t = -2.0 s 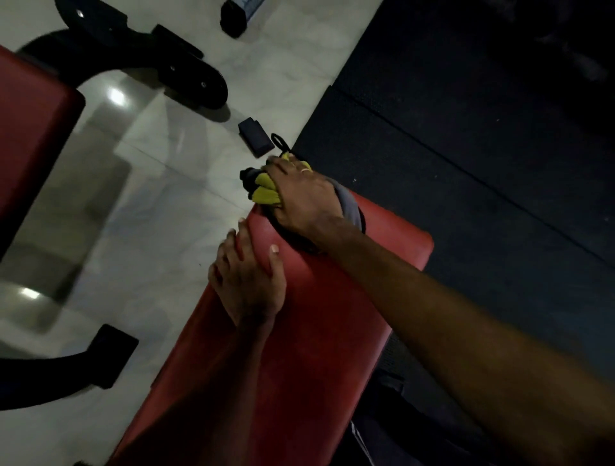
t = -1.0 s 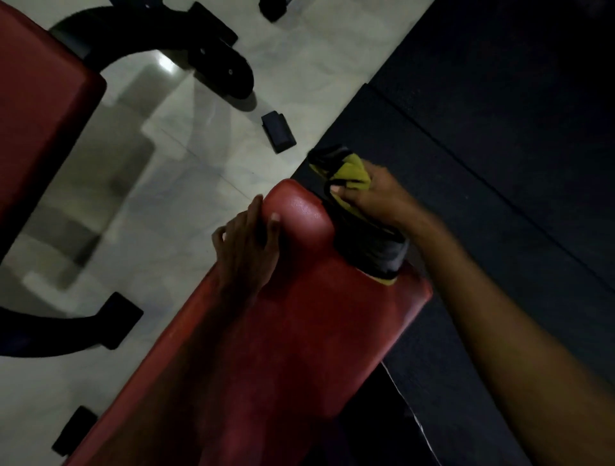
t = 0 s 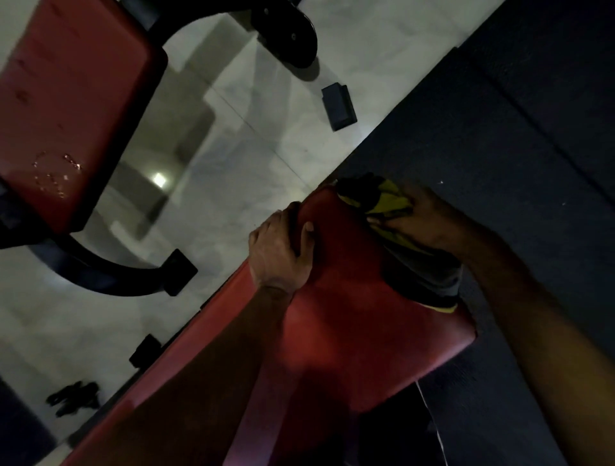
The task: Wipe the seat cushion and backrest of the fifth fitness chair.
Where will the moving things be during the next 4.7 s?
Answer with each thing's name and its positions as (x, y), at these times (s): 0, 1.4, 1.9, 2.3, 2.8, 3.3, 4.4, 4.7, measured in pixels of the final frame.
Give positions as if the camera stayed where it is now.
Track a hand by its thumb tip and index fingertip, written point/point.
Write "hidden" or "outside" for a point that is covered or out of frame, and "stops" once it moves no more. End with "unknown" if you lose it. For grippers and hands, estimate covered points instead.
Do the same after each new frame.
yellow and grey cleaning cloth: (402, 240) (406, 378) (393, 385) (361, 416) (323, 450) outside outside (253, 449)
left hand: (305, 223)/(293, 206) (308, 229)/(292, 202) (282, 288)/(262, 250) (283, 288)/(263, 251) (255, 314)/(240, 277) (207, 348)/(193, 317) (177, 371)/(167, 342) (192, 345)/(188, 321)
right hand: (369, 215)/(373, 187) (433, 365)/(461, 362) (421, 374)/(450, 367) (381, 403)/(401, 388) (328, 441)/(345, 416) (304, 461)/(324, 457) outside (250, 439)/(260, 414)

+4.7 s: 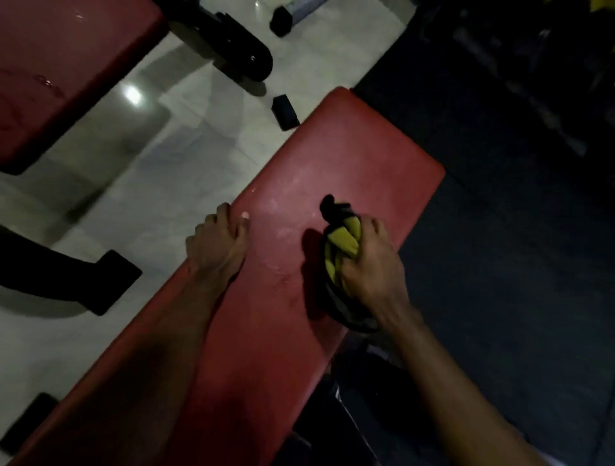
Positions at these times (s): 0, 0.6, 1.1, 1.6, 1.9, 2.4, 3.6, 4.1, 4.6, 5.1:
yellow and grey cleaning cloth: (341, 259) (322, 126) (279, 169) (262, 173) (264, 170) (314, 144) (329, 79) (296, 130) (275, 160) (235, 199)
left hand: (242, 217)/(224, 211) (243, 219)/(223, 203) (227, 253)/(203, 234) (227, 252)/(203, 232) (227, 249)/(204, 230) (273, 241)/(241, 261) (303, 198)/(289, 225) (296, 192)/(286, 224) (263, 235)/(250, 266) (262, 238)/(251, 271)
right hand: (341, 241)/(345, 216) (294, 114)/(311, 105) (243, 162)/(258, 155) (234, 166)/(255, 160) (235, 162)/(257, 159) (288, 142)/(292, 129) (319, 94)/(298, 108) (287, 147)/(274, 156) (258, 175)/(247, 181) (221, 224)/(211, 222)

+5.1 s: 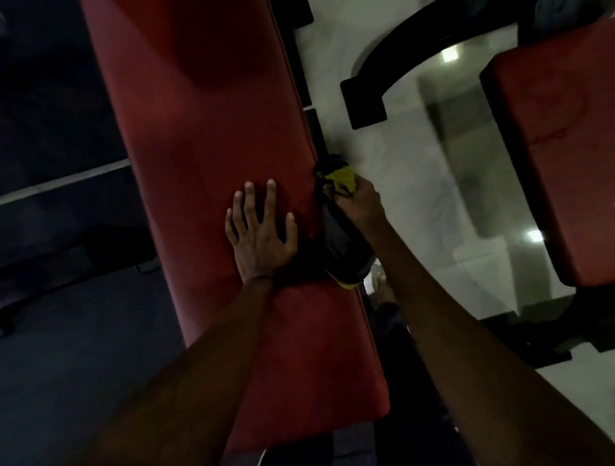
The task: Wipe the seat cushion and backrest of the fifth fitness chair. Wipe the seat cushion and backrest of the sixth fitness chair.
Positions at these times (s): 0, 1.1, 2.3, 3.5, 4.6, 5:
yellow and grey cleaning cloth: (341, 219) (334, 185) (298, 72) outside hidden hidden
left hand: (286, 215)/(265, 185) (199, 186)/(154, 180) (176, 146)/(136, 154) outside unknown
right hand: (323, 189)/(335, 185) (314, 157)/(321, 147) (276, 23)/(286, 36) outside unknown

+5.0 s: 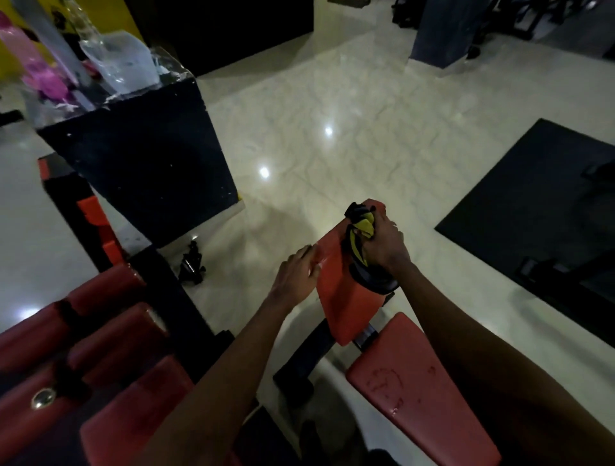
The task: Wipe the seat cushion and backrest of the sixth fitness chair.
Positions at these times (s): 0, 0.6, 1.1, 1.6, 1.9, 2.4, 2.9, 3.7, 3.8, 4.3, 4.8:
yellow and grey cleaning cloth: (363, 245) (361, 226) (357, 225) (361, 220) (333, 241) (321, 260) (333, 267) (374, 247) (379, 243) (392, 235) (379, 236)
left hand: (319, 264)/(314, 244) (320, 267)/(314, 244) (314, 262)/(314, 244) (310, 252)/(316, 247) (305, 232)/(312, 235) (345, 216)/(357, 211) (345, 221)/(358, 210) (367, 215)/(367, 201) (373, 214)/(371, 197) (370, 211)/(372, 195) (373, 207)/(374, 194)
right hand: (355, 232)/(365, 218) (353, 220)/(365, 213) (348, 219)/(362, 209) (354, 212)/(375, 214) (328, 232)/(344, 229) (316, 256)/(329, 252) (336, 253)/(356, 254) (380, 231)/(389, 228) (387, 225)/(393, 221) (388, 204)/(382, 211) (386, 214)/(387, 218)

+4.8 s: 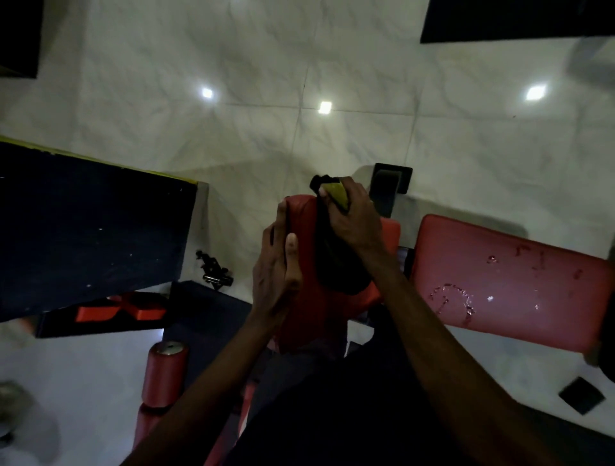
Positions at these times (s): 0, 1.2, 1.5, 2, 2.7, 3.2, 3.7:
yellow and grey cleaning cloth: (336, 231) (321, 335) (329, 331) (352, 290) (356, 244) (369, 234) (366, 287)
left hand: (292, 233)/(283, 201) (308, 252)/(280, 208) (310, 243)/(293, 202) (320, 215)/(312, 188) (315, 215)/(316, 192) stops
right hand: (323, 195)/(332, 188) (332, 323)/(348, 314) (339, 318)/(352, 309) (358, 259)/(357, 251) (344, 197)/(344, 197) (357, 191)/(361, 202) (358, 265)/(379, 258)

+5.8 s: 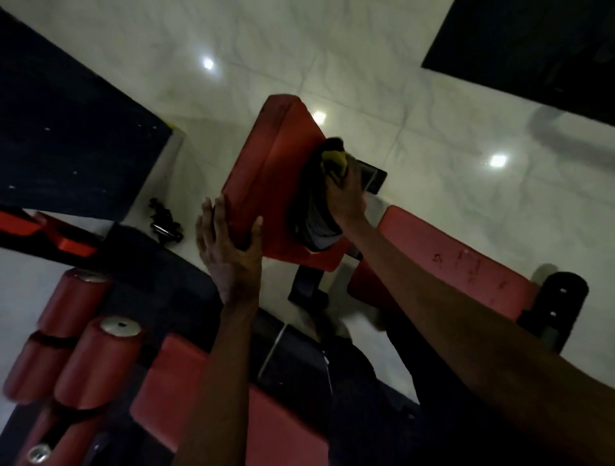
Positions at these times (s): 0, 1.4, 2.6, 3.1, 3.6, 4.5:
yellow and grey cleaning cloth: (322, 194) hidden hidden hidden (351, 207) (342, 241)

